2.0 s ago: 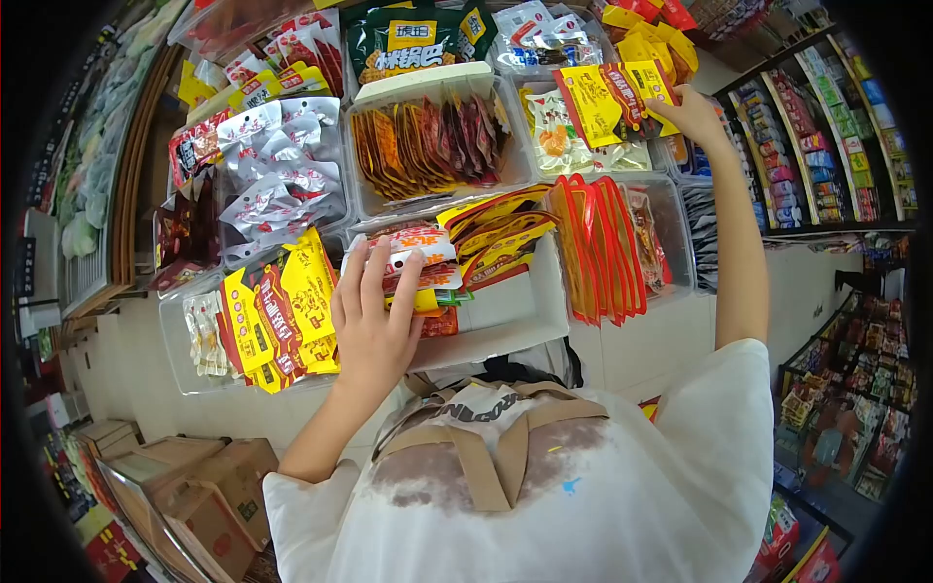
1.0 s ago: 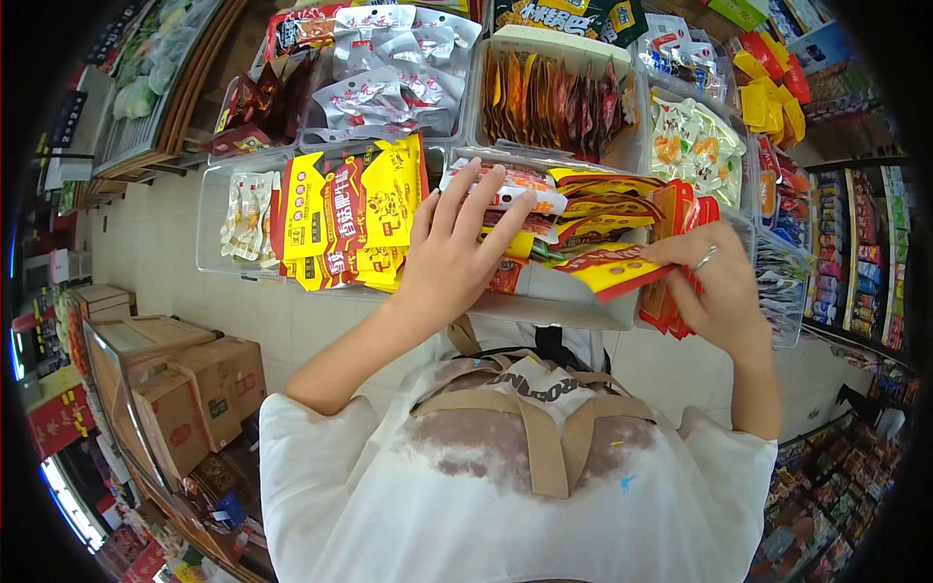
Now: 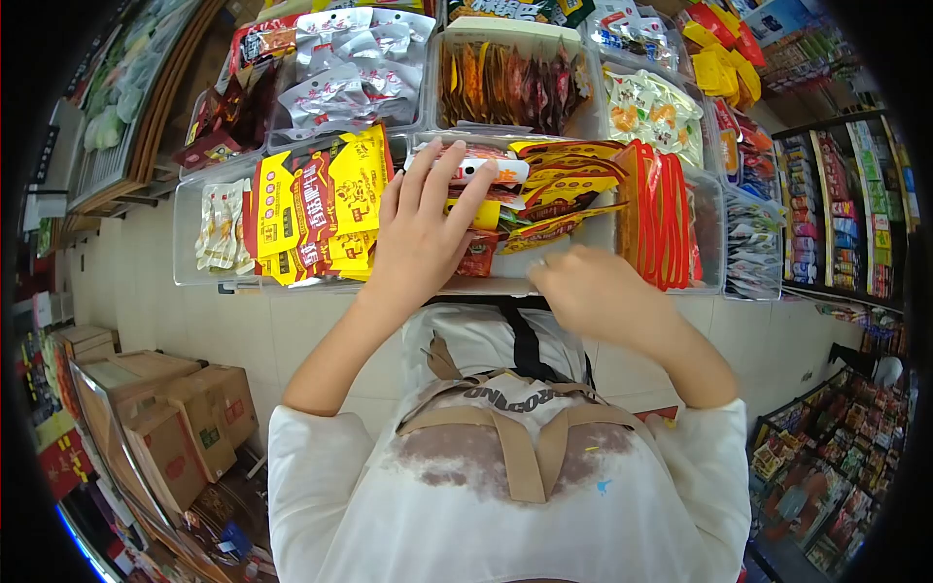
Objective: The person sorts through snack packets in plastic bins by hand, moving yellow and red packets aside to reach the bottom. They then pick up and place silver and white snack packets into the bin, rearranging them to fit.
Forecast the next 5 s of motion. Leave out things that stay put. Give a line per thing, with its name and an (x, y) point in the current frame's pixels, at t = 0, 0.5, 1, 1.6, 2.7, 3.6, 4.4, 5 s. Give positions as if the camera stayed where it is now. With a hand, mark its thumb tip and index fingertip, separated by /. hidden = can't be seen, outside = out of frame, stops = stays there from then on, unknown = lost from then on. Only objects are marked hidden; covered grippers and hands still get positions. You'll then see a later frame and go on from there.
yellow and red snack packet: (557, 227) (560, 207) (560, 203) (507, 249) (517, 249) (517, 249) hidden hidden
yellow and red snack packet: (318, 195) (318, 195) (318, 195) (318, 195) (318, 195) (386, 41) (534, 231) (515, 253)
bunch of white, green and yellow snack packets: (478, 184) (483, 183) (480, 186) (475, 185) (475, 188) (442, 201) (481, 187) (483, 187)
right hand: (558, 297)/(551, 283) (505, 232)/(501, 214) (512, 250)/(524, 243) (545, 259)/(551, 239) (533, 214)/(539, 160) (355, 135)/(383, 87) (511, 271)/(535, 260) (556, 248)/(564, 216)

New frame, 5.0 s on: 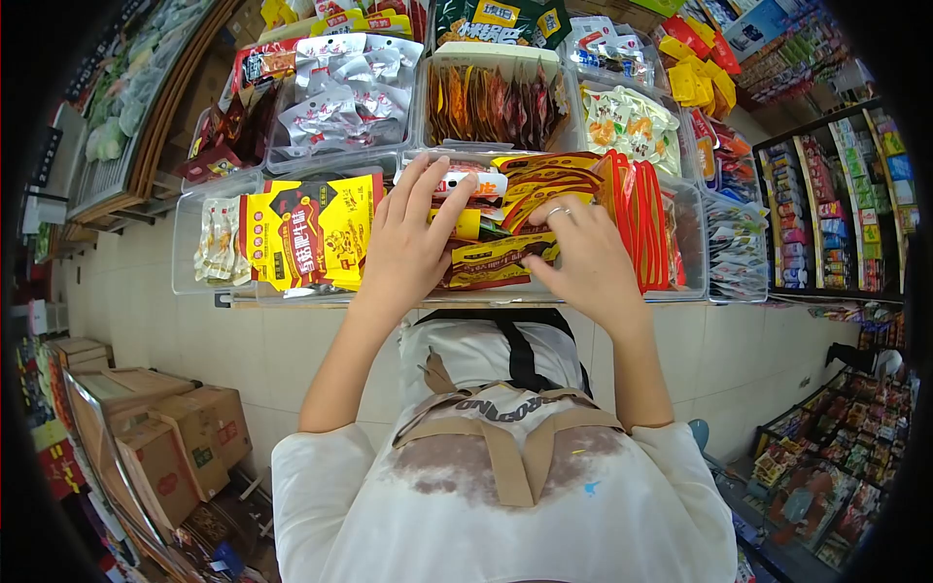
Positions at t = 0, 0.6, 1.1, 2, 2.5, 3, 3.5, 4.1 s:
yellow and red snack packet: (499, 261) (513, 257) (518, 240) (509, 260) (498, 262) (498, 262) hidden hidden
yellow and red snack packet: (309, 230) (309, 230) (309, 230) (309, 230) (311, 237) (245, 167) (579, 208) (503, 276)
right hand: (536, 253)/(543, 223) (554, 264)/(550, 253) (475, 261)/(495, 262) (501, 300)/(504, 275) (277, 220)/(268, 189) (242, 139)/(244, 116) (658, 204)/(678, 188) (535, 306)/(531, 272)

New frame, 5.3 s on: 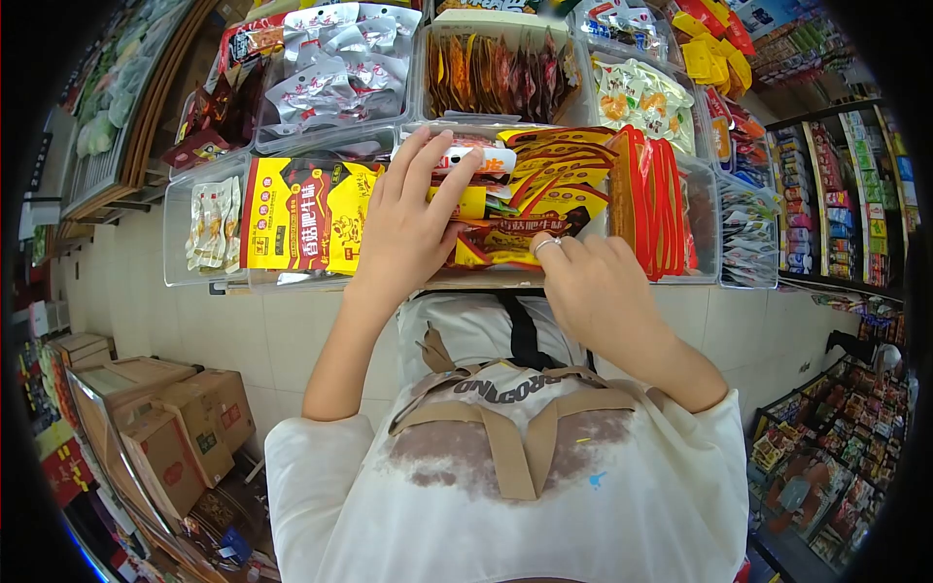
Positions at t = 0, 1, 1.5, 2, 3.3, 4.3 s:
yellow and red snack packet: (306, 214) (306, 214) (306, 214) (306, 214) (303, 219) (534, 140)
right hand: (562, 272)/(546, 245) (501, 273)/(499, 262) (516, 241)/(500, 230) (516, 246)/(519, 247) (319, 224)/(329, 161) (590, 124)/(615, 86)

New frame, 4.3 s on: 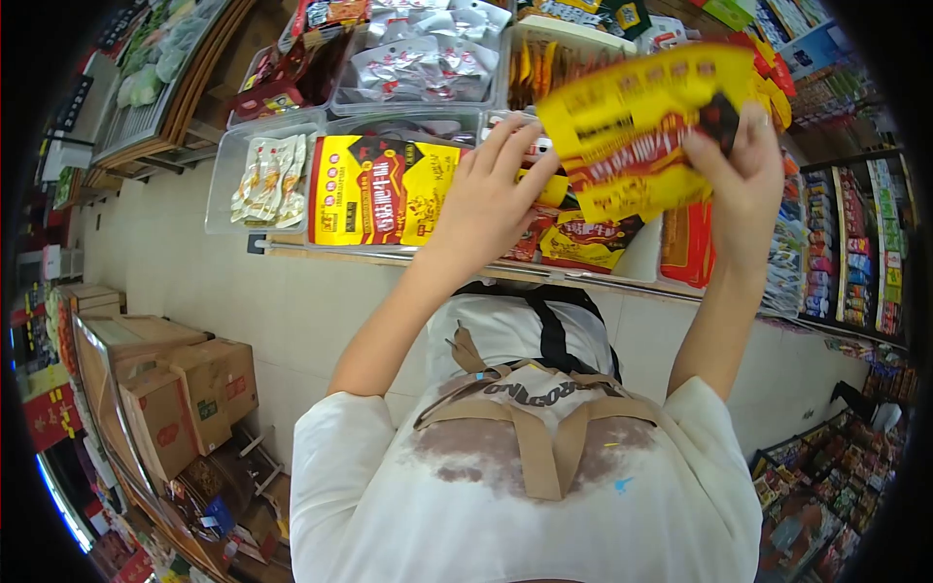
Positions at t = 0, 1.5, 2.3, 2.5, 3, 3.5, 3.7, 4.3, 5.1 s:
yellow and red snack packet: (641, 134) (578, 242) (587, 242) (598, 244) (587, 262) (601, 273) stops
yellow and red snack packet: (385, 189) (385, 189) (385, 189) (385, 189) (385, 189) (385, 189) (377, 191) (312, 100) (590, 207)
right hand: (683, 130)/(702, 105) (587, 246)/(600, 249) (603, 240)/(603, 245) (630, 230)/(628, 206) (629, 276)/(621, 272) (526, 216)/(511, 171) (393, 183)/(398, 142) (371, 49)/(351, 22) (635, 227)/(632, 216)

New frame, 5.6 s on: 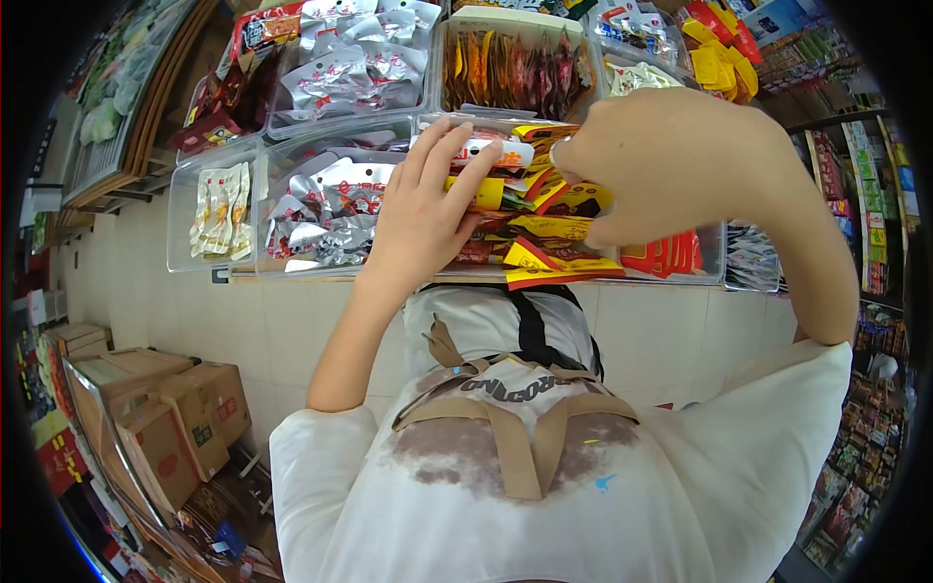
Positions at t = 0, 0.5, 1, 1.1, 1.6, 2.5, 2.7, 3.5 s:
yellow and red snack packet: (554, 226) (551, 227) (523, 241) (523, 241) (509, 245) (502, 255) (501, 258) (499, 244)
right hand: (611, 215)/(606, 179) (590, 229)/(587, 213) (616, 286)/(599, 240) (608, 304)/(588, 243) (555, 234)/(558, 233) (508, 230)/(507, 222) (500, 229)/(495, 215) (518, 234)/(515, 230)

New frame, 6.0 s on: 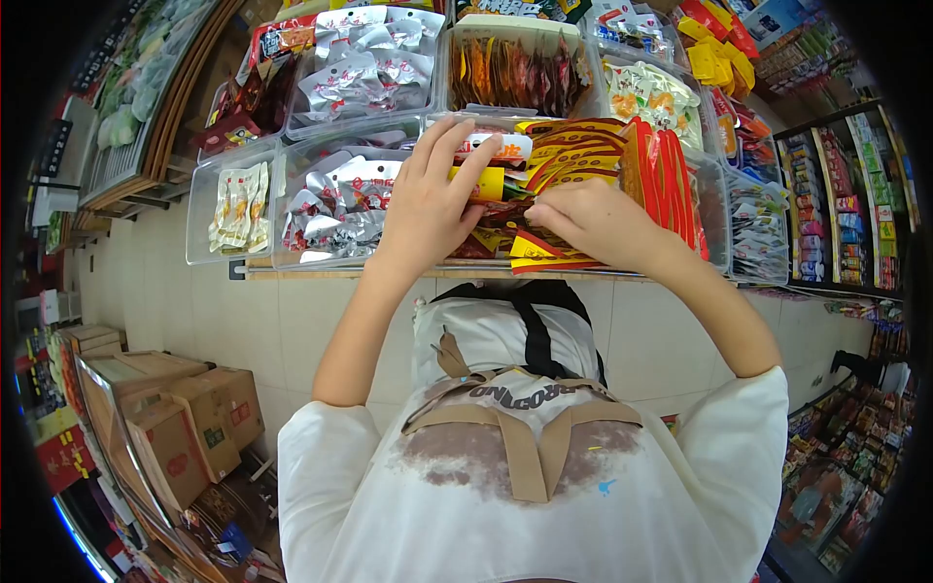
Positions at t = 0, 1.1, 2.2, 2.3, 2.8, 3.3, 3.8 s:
yellow and red snack packet: (525, 230) (551, 231) (598, 229) (608, 221) (620, 230) (613, 251) hidden
bunch of white, green and yellow snack packets: hidden (488, 160) (477, 184) stops
right hand: (534, 216)/(549, 222) (624, 232)/(611, 221) (642, 226)/(635, 210) (664, 214)/(664, 205) (744, 207)/(718, 215) (748, 240)/(715, 242) (695, 271)/(621, 266)

